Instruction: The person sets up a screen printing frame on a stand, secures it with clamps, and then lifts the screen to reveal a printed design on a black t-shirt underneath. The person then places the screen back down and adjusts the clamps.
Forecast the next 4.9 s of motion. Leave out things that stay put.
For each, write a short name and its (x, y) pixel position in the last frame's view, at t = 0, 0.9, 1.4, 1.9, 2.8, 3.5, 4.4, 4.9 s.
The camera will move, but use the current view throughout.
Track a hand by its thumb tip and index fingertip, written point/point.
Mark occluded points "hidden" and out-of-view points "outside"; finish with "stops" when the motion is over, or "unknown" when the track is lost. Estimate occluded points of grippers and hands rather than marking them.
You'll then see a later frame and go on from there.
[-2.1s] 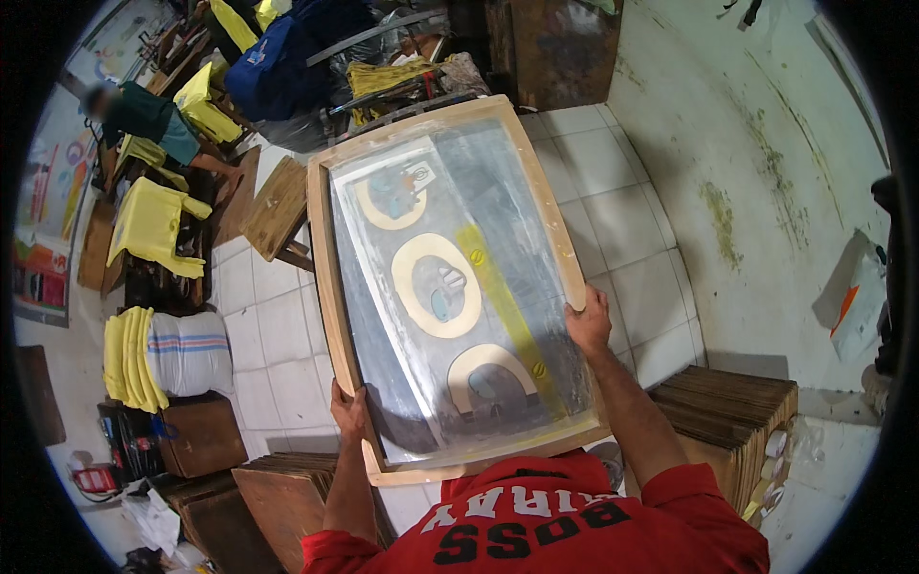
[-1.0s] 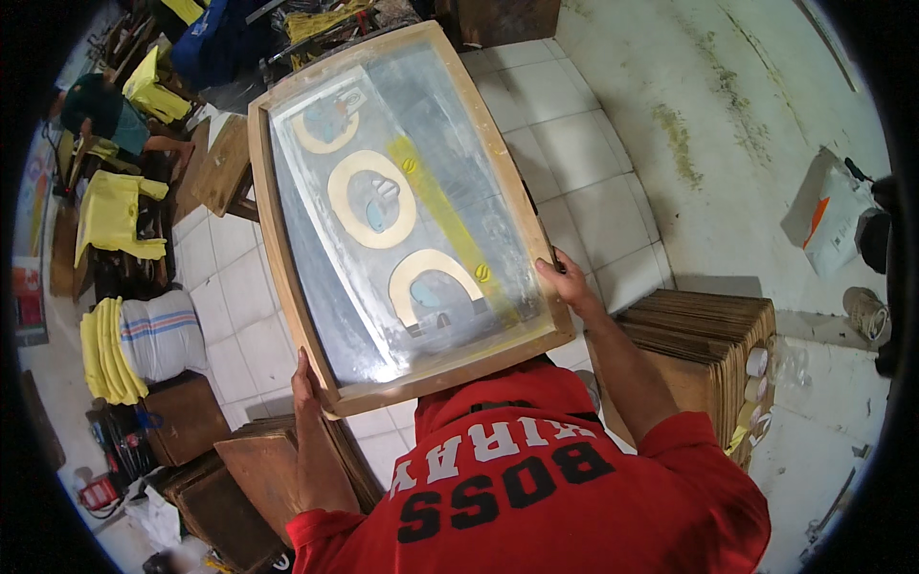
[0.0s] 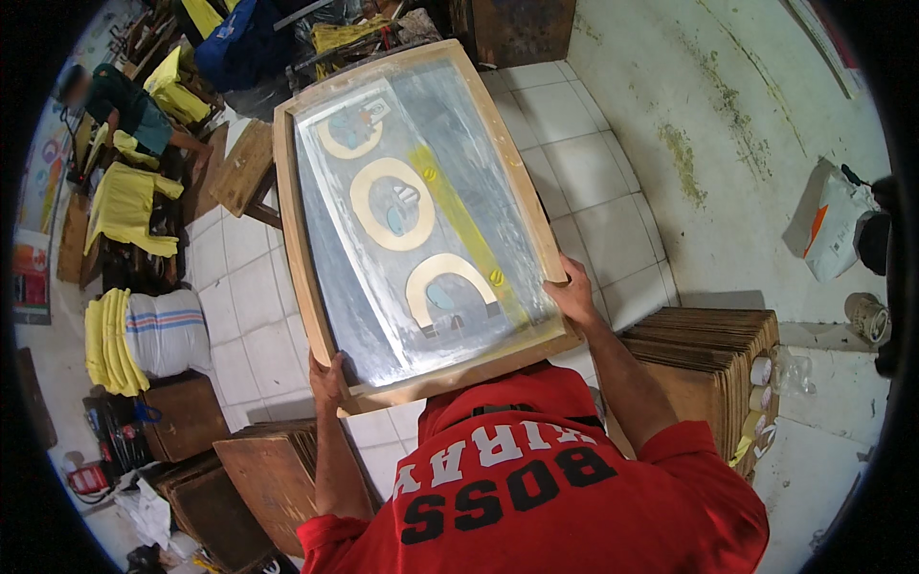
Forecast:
wooden screen printing frame: (419, 222) (412, 212) (413, 212) (399, 229) (403, 219) stops
long hinged metal bar: (307, 11) (307, 11) (307, 11) (307, 11) (307, 11) (307, 11) (307, 11) outside
left hand: (339, 356)/(317, 344) (322, 342)/(333, 356) (328, 347)/(333, 369) (323, 364)/(292, 377) (440, 218)/(412, 244) (442, 211)/(439, 250) (574, 132)/(601, 153) (604, 120)/(610, 126)
right hand: (548, 284)/(556, 251) (550, 269)/(552, 261) (555, 268)/(556, 267) (577, 272)/(574, 280) (646, 155)/(650, 169) (535, 24)/(540, 31) (364, 5)/(368, 14) outside/(368, 5)

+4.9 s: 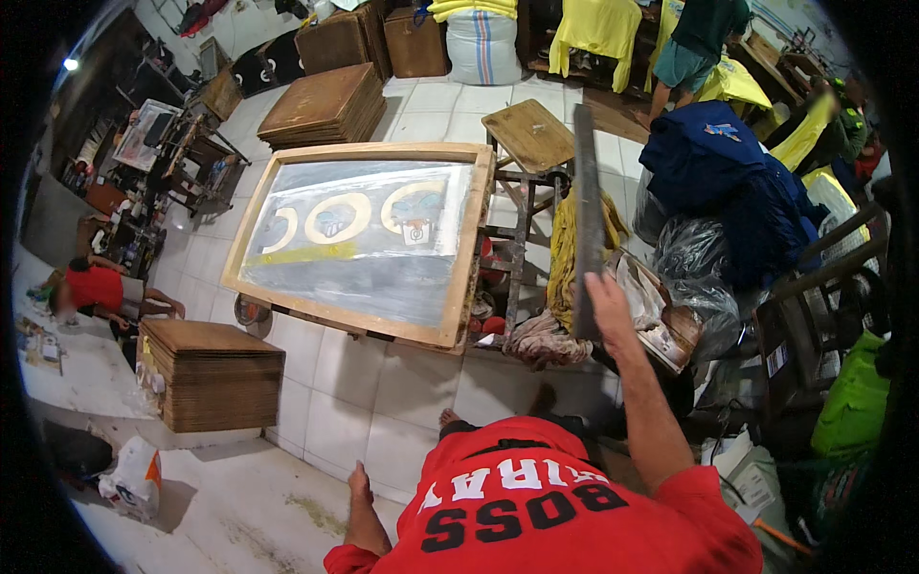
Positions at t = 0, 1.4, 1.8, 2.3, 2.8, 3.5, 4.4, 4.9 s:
wooden screen printing frame: (359, 237) (359, 237) (359, 237) (349, 244) (340, 244) (339, 231) (359, 251) (360, 249)
long hinged metal bar: (586, 218) (459, 235) stops
stained yellow rag: (566, 261) (528, 255) (498, 243) stops
left hand: (358, 461)/(364, 470) (260, 373)/(260, 375) (204, 309)/(201, 311) (220, 225)/(221, 222) (239, 200)/(240, 197) (267, 206)/(281, 193) (324, 158)/(335, 163) (327, 154)/(335, 166)
right hand: (588, 279)/(584, 274) (595, 373)/(609, 377) (451, 380)/(462, 391) (281, 300)/(299, 317) (277, 307)/(294, 321) (266, 314)/(278, 324) (267, 307)/(279, 318) (269, 302)/(280, 312)

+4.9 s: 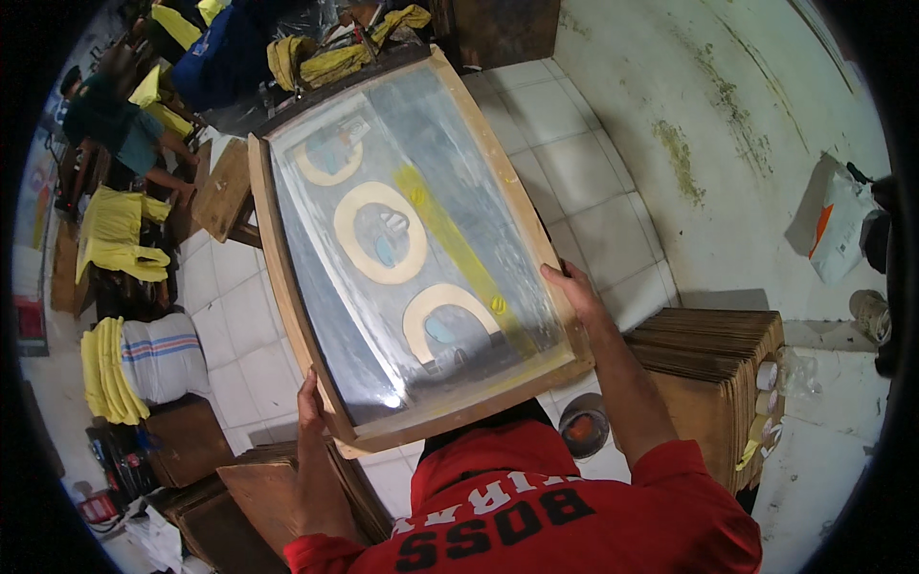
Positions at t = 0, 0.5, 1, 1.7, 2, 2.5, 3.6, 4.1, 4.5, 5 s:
wooden screen printing frame: (406, 251) (407, 252) (406, 254) (403, 255) (402, 253) (401, 252) (396, 257) (406, 253) (415, 223) (415, 223)
left hand: (309, 370)/(325, 363) (316, 376)/(330, 367) (318, 379)/(326, 376) (327, 387)/(329, 388) (326, 387)/(325, 391) (330, 389)/(332, 392) (328, 387)/(327, 389) (361, 364)/(323, 367) (472, 292)/(428, 293) (473, 291)/(433, 296)
right hand: (545, 268)/(545, 263) (546, 275)/(544, 269) (548, 285)/(544, 279) (555, 288)/(551, 283) (554, 289)/(551, 284) (557, 287)/(555, 281) (556, 285)/(556, 275) (560, 277)/(556, 277) (663, 253)/(663, 260) (623, 206)/(618, 206)

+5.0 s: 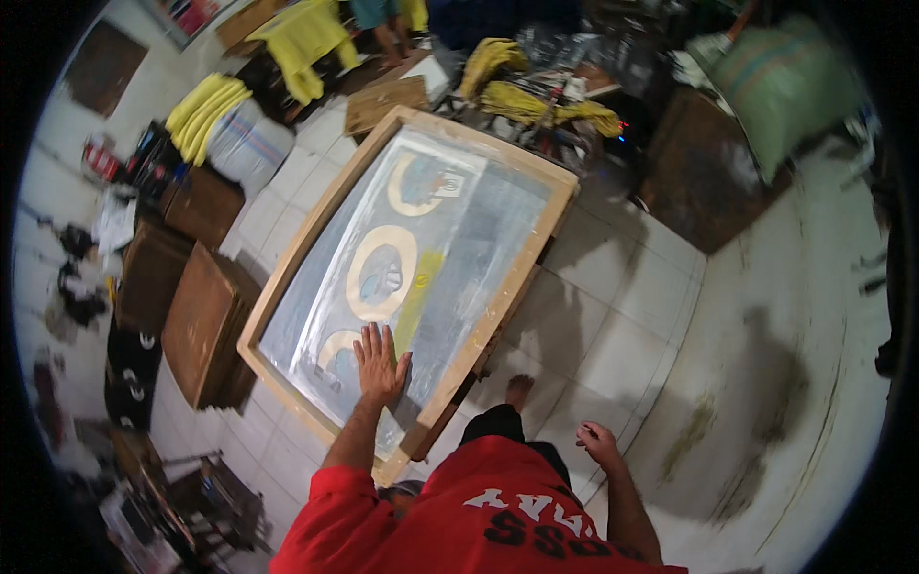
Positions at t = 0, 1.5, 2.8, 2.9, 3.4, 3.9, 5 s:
wooden screen printing frame: (402, 280) (402, 280) (402, 280) (402, 280) (402, 280) (369, 272) (400, 272)
left hand: (407, 355)/(383, 328) (457, 485)/(447, 486) (448, 491)/(439, 488) (451, 491)/(442, 489) (312, 441)/(319, 440) (295, 252)/(311, 260) (325, 234)/(340, 250)

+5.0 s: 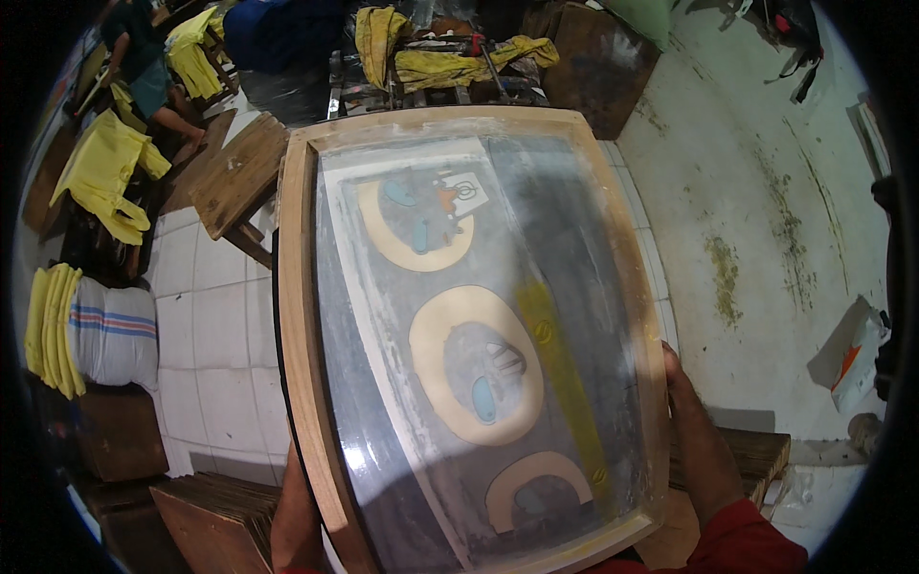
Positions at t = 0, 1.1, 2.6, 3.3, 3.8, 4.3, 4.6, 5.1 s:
wooden screen printing frame: (477, 342) (476, 343) (479, 268) stops
left hand: (295, 377)/(327, 380) (295, 377)/(330, 379) (626, 345)/(610, 310) (525, 338)/(515, 341) (491, 364)/(477, 370) (500, 336)/(495, 341) (506, 370)/(501, 373) (503, 361)/(500, 363)
right hand: (644, 342)/(636, 339) (645, 340)/(633, 339) (682, 347)/(671, 349) (690, 301)/(684, 293) (691, 286)/(685, 279) stops

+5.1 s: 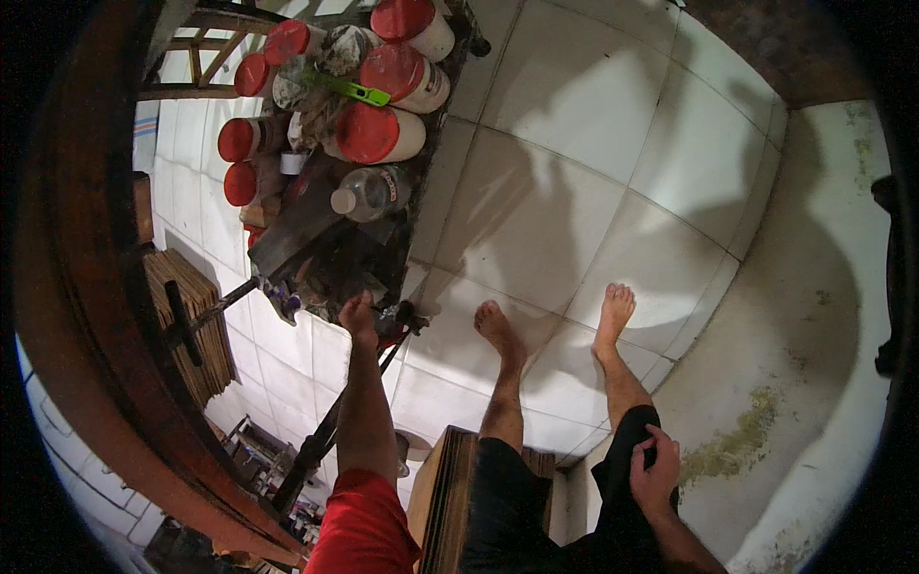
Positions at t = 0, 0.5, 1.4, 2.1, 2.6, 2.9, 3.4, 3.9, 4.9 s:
metal screw clamp: hidden (631, 463) hidden hidden (66, 103) (90, 86) (94, 92) (93, 94) (97, 86)
metal screw clamp: hidden (582, 460) (66, 301) stops
left hand: (364, 296)/(365, 294) (614, 468)/(596, 458) (57, 147)/(42, 200) (115, 57)/(95, 113) (108, 51)/(87, 125) (89, 61)/(57, 151) (94, 77)/(64, 151) (91, 81)/(63, 152) (92, 70)/(68, 147)
right hand: (641, 450)/(651, 430) (596, 511)/(642, 430) unknown

